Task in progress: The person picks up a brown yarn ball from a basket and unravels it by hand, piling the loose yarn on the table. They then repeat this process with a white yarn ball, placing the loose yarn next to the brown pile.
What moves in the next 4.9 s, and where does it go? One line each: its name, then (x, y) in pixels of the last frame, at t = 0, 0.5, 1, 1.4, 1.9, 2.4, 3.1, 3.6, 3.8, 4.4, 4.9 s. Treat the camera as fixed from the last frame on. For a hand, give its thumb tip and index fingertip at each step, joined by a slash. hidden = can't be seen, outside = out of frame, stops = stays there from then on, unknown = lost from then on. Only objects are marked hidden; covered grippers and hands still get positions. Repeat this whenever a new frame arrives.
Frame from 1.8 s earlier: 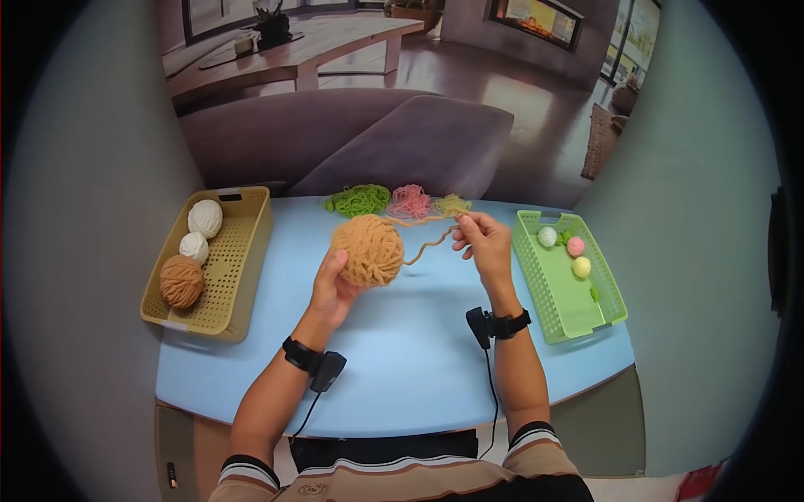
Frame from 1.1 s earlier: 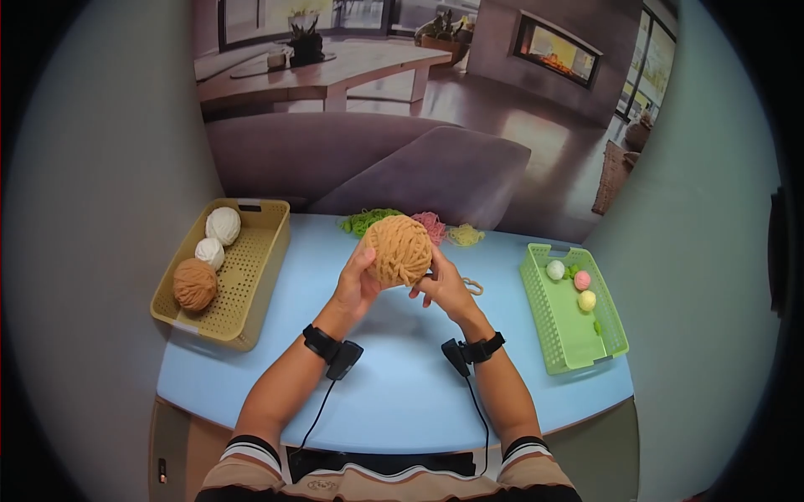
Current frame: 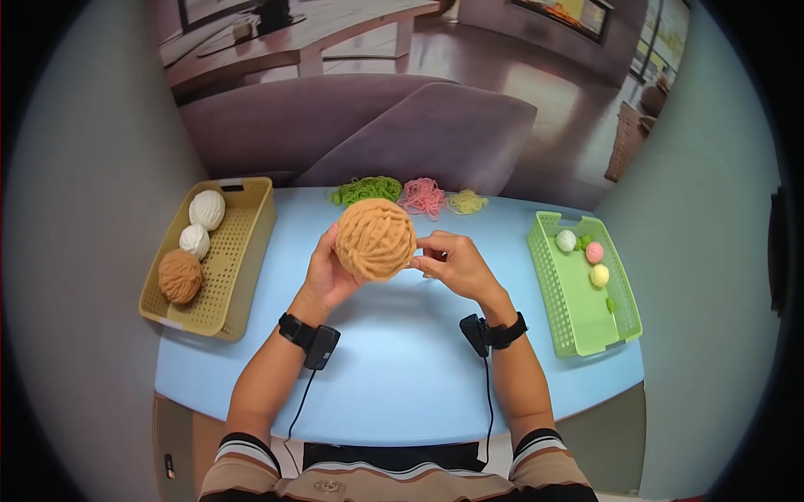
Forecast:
light brown yarn ball: (376, 238) (362, 229) (392, 258) (385, 242) (376, 248) (378, 242) (381, 252) (391, 257) (379, 244) stops
left hand: (331, 218)/(373, 213) (329, 220)/(352, 208) (362, 246)/(386, 237) (345, 231)/(381, 222) (347, 240)/(371, 227) (340, 232)/(372, 221) (353, 243)/(378, 227) (358, 246)/(387, 229) (344, 237)/(374, 219) (369, 249)/(371, 218) (361, 246)/(374, 221)
right hand: (415, 262)/(410, 251) (405, 285)/(402, 282) (500, 217)/(510, 200) (420, 245)/(406, 244) (481, 214)/(462, 222) (437, 240)/(437, 225) (457, 225)/(440, 235) (450, 227)/(443, 213) (415, 246)/(412, 227) (406, 253)/(399, 273) (483, 241)/(492, 240)

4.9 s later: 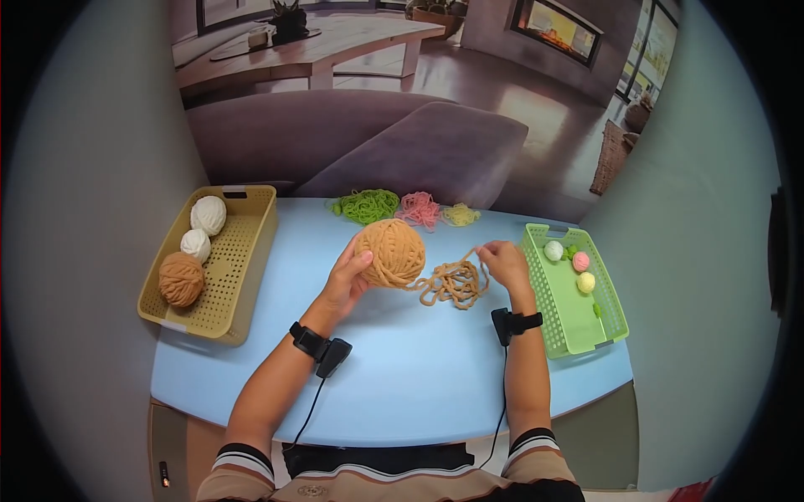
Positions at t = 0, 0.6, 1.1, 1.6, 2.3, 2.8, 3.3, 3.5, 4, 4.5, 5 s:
light brown yarn ball: (389, 254) (379, 244) (387, 252) (371, 233) (390, 261) (372, 236) (395, 267) (399, 268) (381, 245) (364, 232) (374, 240)
left hand: (370, 251)/(379, 229) (365, 245)/(366, 221) (362, 248)/(380, 229) (344, 231)/(362, 211) (371, 256)/(384, 231) (350, 233)/(355, 212) (367, 259)/(404, 249) (375, 260)/(395, 243) (353, 242)/(379, 229) (342, 229)/(358, 218) (338, 232)/(371, 224)
right hand: (478, 250)/(486, 250) (394, 271)/(392, 285) (483, 231)/(483, 234) (391, 279)/(389, 271) (473, 240)/(480, 229) (368, 301)/(364, 288) (408, 257)/(393, 261) (481, 220)/(463, 219) (412, 265)/(417, 234) (370, 298)/(384, 258) (390, 279)/(378, 287)

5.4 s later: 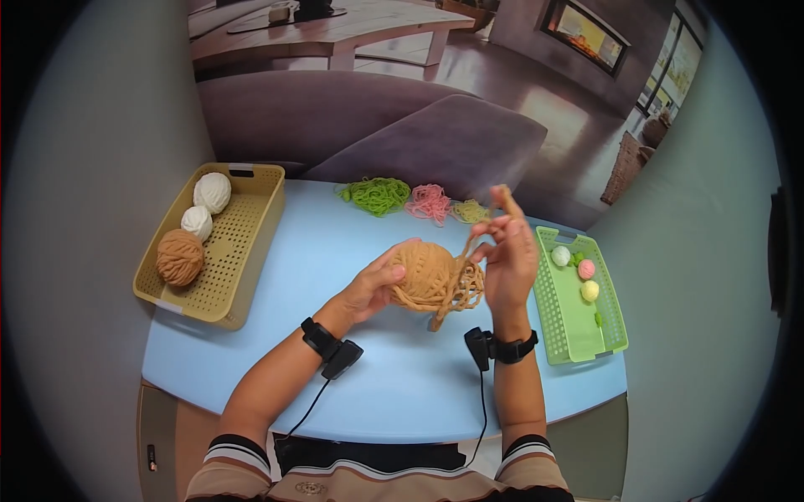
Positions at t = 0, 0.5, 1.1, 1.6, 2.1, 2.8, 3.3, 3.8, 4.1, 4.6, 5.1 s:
light brown yarn ball: (421, 275) (385, 226) (390, 226) (401, 243) (408, 251) (331, 196) (381, 222) (407, 242) (416, 257) (393, 230) (407, 231)
left hand: (405, 263)/(421, 246) (361, 219)/(383, 203) (380, 231)/(369, 202) (385, 238)/(384, 210) (401, 252)/(403, 223) (314, 194)/(319, 181) (367, 221)/(360, 200) (387, 239)/(392, 213) (411, 265)/(406, 232) (376, 232)/(380, 211) (380, 234)/(402, 213)
right hand: (515, 220)/(492, 220) (498, 234)/(502, 231) (384, 280)/(398, 265) (423, 262)/(416, 285) (512, 218)/(493, 229) (477, 261)/(475, 252) (430, 257)/(426, 242) (424, 256)/(413, 264) (477, 229)/(457, 238) (456, 238)/(454, 225) (421, 257)/(416, 254)

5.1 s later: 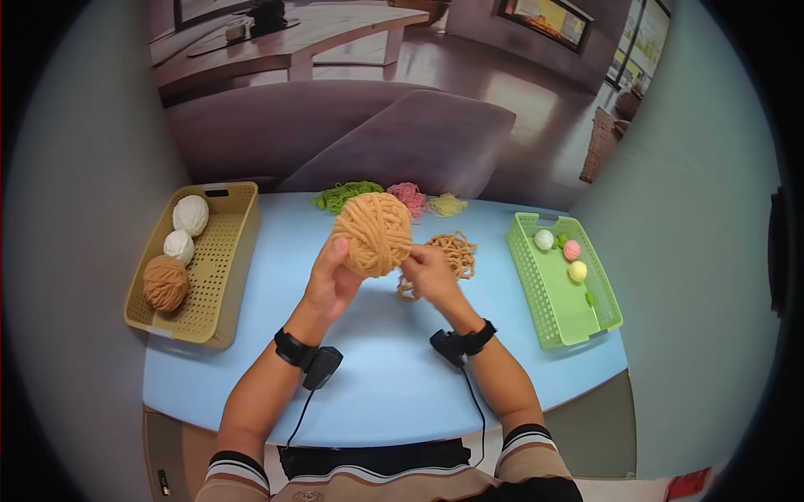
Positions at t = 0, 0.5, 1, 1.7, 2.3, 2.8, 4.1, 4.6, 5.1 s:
light brown yarn ball: (373, 233) (393, 266) (345, 226) (398, 273) (328, 222) (385, 254) (369, 237) (392, 274) (391, 272)
left hand: (343, 239)/(368, 216) (385, 271)/(380, 233) (328, 226)/(342, 210) (392, 293)/(390, 228) (311, 219)/(325, 208) (361, 260)/(378, 222) (344, 241)/(363, 210) (376, 279)/(390, 235) (388, 282)/(393, 232)
right hand: (394, 257)/(390, 254) (461, 216)/(454, 209) (455, 228)/(459, 213) (412, 247)/(402, 244) (480, 219)/(480, 211) (385, 272)/(382, 266) (394, 272)/(391, 252) (396, 280)/(393, 265) (392, 274)/(399, 257)

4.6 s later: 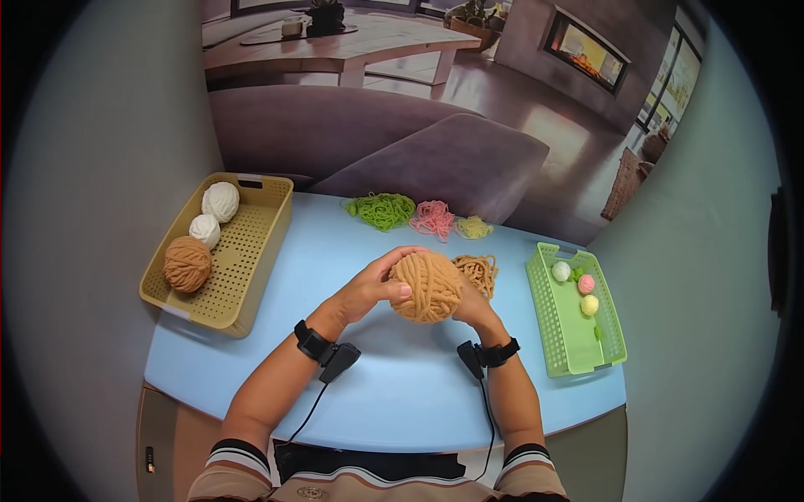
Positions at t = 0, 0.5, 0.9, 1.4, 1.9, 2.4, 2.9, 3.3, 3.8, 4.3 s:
light brown yarn ball: (425, 286) (423, 285) (429, 289) (389, 255) (410, 256) (429, 275) (414, 273) (382, 231) (423, 281) (429, 287)
left hand: (411, 290)/(424, 249) (423, 293)/(428, 247) (423, 306)/(431, 253) (387, 255)/(382, 235) (391, 262)/(404, 227) (417, 294)/(424, 240) (411, 277)/(404, 236) (372, 229)/(378, 213) (414, 300)/(424, 248) (423, 307)/(430, 250)
right hand: (422, 293)/(420, 278) (419, 286)/(427, 272) (452, 254)/(447, 260) (545, 234)/(538, 231) (412, 286)/(410, 287) (438, 265)/(438, 255) (515, 234)/(512, 228) (476, 256)/(481, 243) (430, 292)/(420, 286) (460, 250)/(453, 245)

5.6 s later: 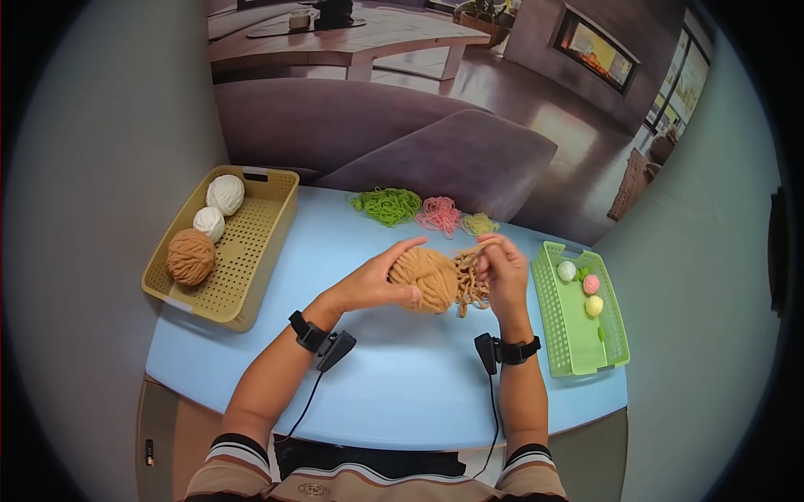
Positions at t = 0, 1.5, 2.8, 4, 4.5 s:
light brown yarn ball: (422, 281) (389, 233) (399, 247) (405, 266) (419, 263)
left hand: (421, 294)/(425, 243) (373, 233)/(385, 214) (391, 244)/(395, 222) (399, 264)/(399, 239) (397, 262)/(414, 229)
right hand: (488, 243)/(477, 237) (528, 246)/(533, 224) (524, 238)/(516, 232) (546, 236)/(540, 228) (442, 278)/(435, 246)

